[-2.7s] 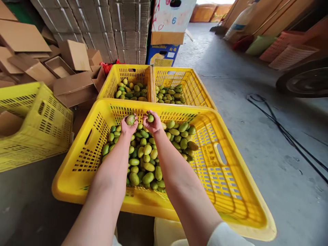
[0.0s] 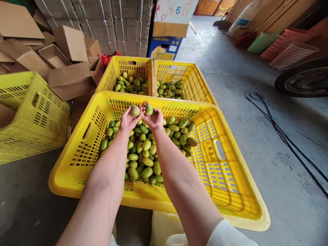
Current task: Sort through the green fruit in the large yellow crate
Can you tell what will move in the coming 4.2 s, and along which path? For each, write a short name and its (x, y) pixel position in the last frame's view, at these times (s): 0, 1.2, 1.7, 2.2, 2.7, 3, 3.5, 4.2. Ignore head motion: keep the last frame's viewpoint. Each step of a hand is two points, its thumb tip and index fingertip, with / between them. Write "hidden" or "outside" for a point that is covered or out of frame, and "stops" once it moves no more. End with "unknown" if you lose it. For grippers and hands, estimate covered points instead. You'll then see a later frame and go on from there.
plump green fruit: (135, 111) (129, 119) (129, 113) (130, 115) (133, 111) (130, 117) (130, 112) (136, 115)
small oval green fruit: (149, 109) (150, 114) (146, 112) (149, 111) (147, 112) (146, 112) (145, 117) (149, 120)
left hand: (131, 107)/(136, 102) (128, 111)/(127, 111) (123, 110)/(127, 105) (130, 108)/(131, 105) (128, 107)/(131, 103) (130, 109)/(130, 104) (126, 109)/(130, 104) (130, 111)/(135, 108)
right hand: (151, 108)/(148, 100) (147, 104)/(151, 107) (148, 109)/(147, 104) (151, 104)/(147, 102) (150, 107)/(146, 105) (146, 109)/(143, 105) (148, 115)/(145, 110) (149, 112)/(149, 113)

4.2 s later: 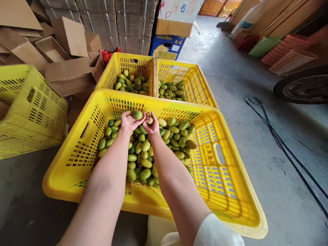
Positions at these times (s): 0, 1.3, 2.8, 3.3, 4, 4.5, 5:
plump green fruit: (136, 115) (130, 119) (130, 115) (132, 113) (128, 119) (130, 116) (131, 115)
small oval green fruit: (150, 120) (144, 113) (147, 116) (150, 119) (147, 120) (142, 118) (149, 116)
left hand: (131, 111)/(136, 108) (131, 111)/(129, 110) (129, 107)/(131, 105) (127, 111)/(130, 105) (126, 110)/(128, 110) (130, 108)/(131, 110) (126, 111)/(133, 108)
right hand: (149, 113)/(150, 113) (147, 111)/(146, 106) (150, 114)/(149, 107) (149, 111)/(150, 111) (145, 111)/(147, 112) (144, 115)/(144, 113) (154, 111)/(147, 106)

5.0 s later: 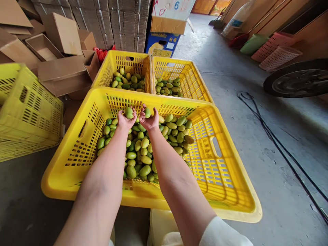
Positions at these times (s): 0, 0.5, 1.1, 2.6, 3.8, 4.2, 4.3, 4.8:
left hand: (124, 109)/(130, 105) (127, 105)/(127, 104) (127, 104)/(131, 100) (127, 101)/(130, 106) (118, 104)/(124, 108) (120, 111)/(125, 111) (124, 108)/(127, 110) (126, 114)/(129, 111)
right hand: (152, 108)/(145, 104) (152, 107)/(152, 105) (154, 103)/(150, 103) (147, 108)/(145, 107) (156, 114)/(152, 113) (151, 113)/(150, 114) (150, 114)/(148, 116) (150, 114)/(146, 112)

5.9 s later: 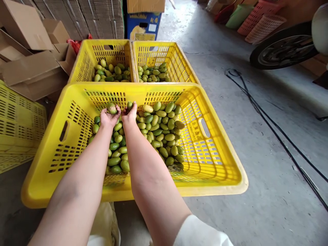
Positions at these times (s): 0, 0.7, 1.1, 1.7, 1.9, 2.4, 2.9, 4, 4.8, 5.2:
plump green fruit: (112, 109) (99, 111) (99, 110) (98, 106) (97, 108) (95, 111) (107, 108) (100, 108) (98, 112) (104, 107)
small oval green fruit: hidden (125, 101) (122, 98) (130, 103) (132, 103) (132, 107) (123, 101) (129, 101) (133, 104) (129, 101)
left hand: (107, 108)/(112, 102) (90, 106)/(100, 108) (92, 108)/(99, 103) (91, 100)/(96, 100) (92, 104)/(97, 101) (86, 106)/(95, 107) (100, 102)/(107, 103) (94, 106)/(99, 102) (89, 106)/(97, 107) (99, 102)/(103, 102)

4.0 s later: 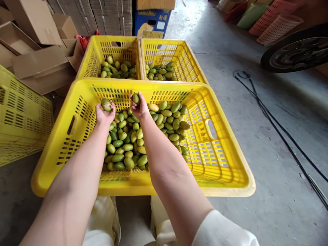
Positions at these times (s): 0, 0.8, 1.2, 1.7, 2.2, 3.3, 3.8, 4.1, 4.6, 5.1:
plump green fruit: (106, 105) (104, 108) (110, 103) (114, 103) (117, 100) (116, 101) (114, 64) (117, 65) hidden hidden
left hand: (101, 102)/(105, 98) (96, 101)/(103, 103) (105, 98)/(109, 98) (108, 95)/(113, 97) (113, 95)/(117, 94) (112, 100)/(117, 95) (119, 61)/(113, 59) (124, 70)/(121, 59) (128, 119)/(129, 110) (127, 118)/(126, 114)
right hand: (136, 92)/(135, 95) (139, 96)/(140, 97) (138, 95)/(136, 93) (138, 95)/(133, 94) (135, 92)/(133, 95) (174, 74)/(162, 71) (163, 76)/(157, 76) (166, 72)/(160, 80) (165, 69)/(159, 80) (169, 115)/(172, 117)

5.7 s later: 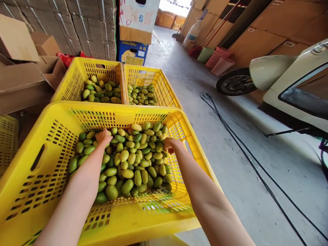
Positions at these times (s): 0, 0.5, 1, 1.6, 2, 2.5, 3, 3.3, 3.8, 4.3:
pale yellow-green fruit: (114, 131) (114, 131) (110, 133) (104, 121) (104, 124) (98, 126) (103, 126) (98, 133) (88, 120) (102, 129)
brownish-yellow oval fruit: (168, 148) (165, 142) (151, 135) (130, 125) (126, 125) (126, 128) (123, 129) (133, 130) (132, 124) (132, 128)
left hand: (114, 135)/(109, 132) (106, 128)/(104, 127) (112, 131)/(109, 130) (103, 116)/(104, 119) (104, 121)/(104, 122) (96, 122)/(98, 122) (99, 123)/(101, 120) (91, 131)/(96, 124) (74, 114)/(79, 109) (90, 128)/(94, 119)

